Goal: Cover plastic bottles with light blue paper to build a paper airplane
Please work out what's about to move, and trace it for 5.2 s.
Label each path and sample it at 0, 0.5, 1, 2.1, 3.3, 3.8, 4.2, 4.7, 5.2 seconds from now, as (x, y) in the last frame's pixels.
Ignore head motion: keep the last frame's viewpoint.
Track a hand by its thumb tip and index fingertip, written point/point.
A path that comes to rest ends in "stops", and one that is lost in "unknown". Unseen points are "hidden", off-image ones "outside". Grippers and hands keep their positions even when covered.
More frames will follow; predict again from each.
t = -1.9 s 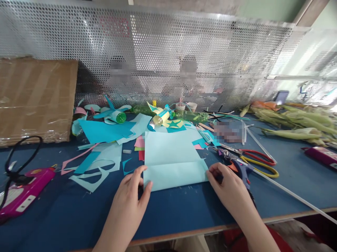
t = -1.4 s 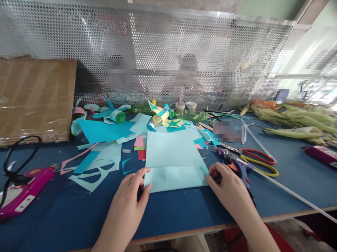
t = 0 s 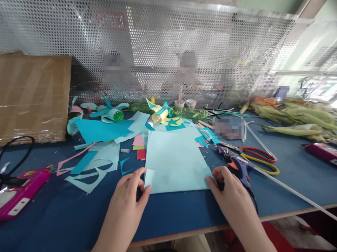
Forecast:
left hand: (146, 185)/(147, 171) (147, 185)/(147, 171) (147, 185)/(149, 173) (148, 183)/(149, 173) (147, 184)/(146, 172) (146, 184)/(147, 170) (146, 184)/(148, 170) (147, 185)/(149, 174) (148, 185)/(152, 182)

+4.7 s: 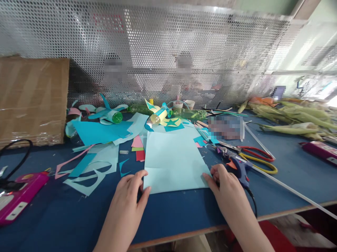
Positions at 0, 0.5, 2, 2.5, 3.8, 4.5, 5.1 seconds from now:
large light blue paper sheet: (174, 159) (175, 159) (174, 159) (174, 159) (174, 160) (172, 168) (172, 166)
left hand: (147, 186)/(149, 175) (147, 187)/(152, 183) (149, 197)/(168, 192) (175, 222)/(175, 192) (176, 219)/(179, 192) (181, 223)/(176, 191) (182, 221)/(175, 190)
right hand: (206, 172)/(213, 178) (205, 173)/(212, 179) (205, 174)/(212, 179) (207, 173)/(212, 181) (208, 208)/(198, 188) (158, 143)/(148, 138) (148, 129)/(146, 132)

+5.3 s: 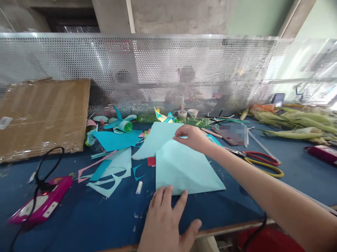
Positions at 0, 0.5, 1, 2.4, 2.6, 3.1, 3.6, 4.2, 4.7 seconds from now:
large light blue paper sheet: (184, 168) (189, 187) (187, 187) (190, 185) (186, 181) (186, 181) (187, 179) (186, 181) (185, 181)
smaller light blue paper piece: (161, 139) (184, 161) (180, 161) (186, 156) (187, 152) (183, 158) (181, 152) (177, 153) (178, 154)
left hand: (195, 219)/(188, 191) (193, 215)/(181, 191) stops
right hand: (175, 137)/(176, 139) (199, 150)/(199, 148) (195, 150)/(193, 149) (198, 141)/(192, 132) (192, 134)/(187, 133) (175, 148)/(173, 144) (181, 163)/(177, 152) (176, 167)/(175, 154) (176, 167)/(176, 155)

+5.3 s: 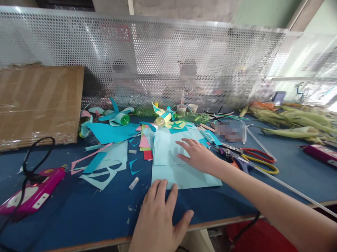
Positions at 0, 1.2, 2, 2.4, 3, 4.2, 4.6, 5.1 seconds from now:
large light blue paper sheet: (182, 173) (184, 177) (189, 185) (188, 194) (189, 196) (188, 188) stops
smaller light blue paper piece: (176, 148) (182, 151) (182, 151) (183, 160) (184, 162) (182, 154) stops
left hand: (187, 210)/(176, 186) (165, 191)/(162, 167) (160, 221)/(177, 201) (164, 219)/(176, 199) (160, 222)/(176, 199) stops
right hand: (179, 155)/(177, 144) (197, 178)/(195, 168) (203, 176)/(192, 166) (210, 193)/(195, 183) (211, 196)/(196, 183) (200, 180)/(191, 171) (200, 181)/(191, 171) (202, 183)/(192, 172)

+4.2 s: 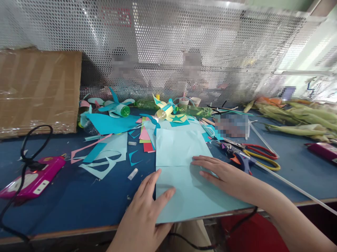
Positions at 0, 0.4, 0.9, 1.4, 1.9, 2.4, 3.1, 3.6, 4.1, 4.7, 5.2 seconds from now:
left hand: (157, 211)/(173, 192) (157, 210)/(173, 191) (159, 211)/(173, 192) (158, 211)/(174, 191) (157, 212)/(173, 191) (158, 211)/(173, 191) (158, 212)/(174, 192) (171, 207)/(171, 186) (154, 204)/(165, 194) (161, 189)/(159, 175) (163, 187)/(157, 166)
right hand: (199, 173)/(190, 164) (199, 174)/(190, 165) (200, 176)/(191, 165) (202, 178)/(192, 168) (199, 176)/(191, 165) (199, 174)/(191, 164) (203, 171)/(194, 163) (231, 199)/(215, 179) (246, 204)/(217, 191) (217, 173)/(222, 159) (218, 181)/(223, 160)

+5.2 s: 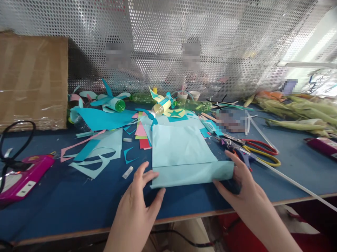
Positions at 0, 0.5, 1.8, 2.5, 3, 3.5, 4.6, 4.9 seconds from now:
large light blue paper sheet: (185, 174) (186, 180) (185, 171) (186, 174) (187, 182) (187, 179) (186, 176) (186, 175)
left hand: (159, 187)/(152, 165) (152, 200)/(160, 195) (160, 182)/(164, 163) (160, 188)/(149, 158) (153, 205)/(162, 193) (159, 202)/(165, 196) (163, 178)/(157, 189) (162, 177)/(156, 191)
right hand: (217, 179)/(222, 157) (232, 200)/(219, 193) (212, 172)/(214, 157) (224, 183)/(222, 168) (240, 204)/(224, 196) (223, 192)/(218, 191) (218, 174)/(223, 173) (215, 173)/(222, 175)

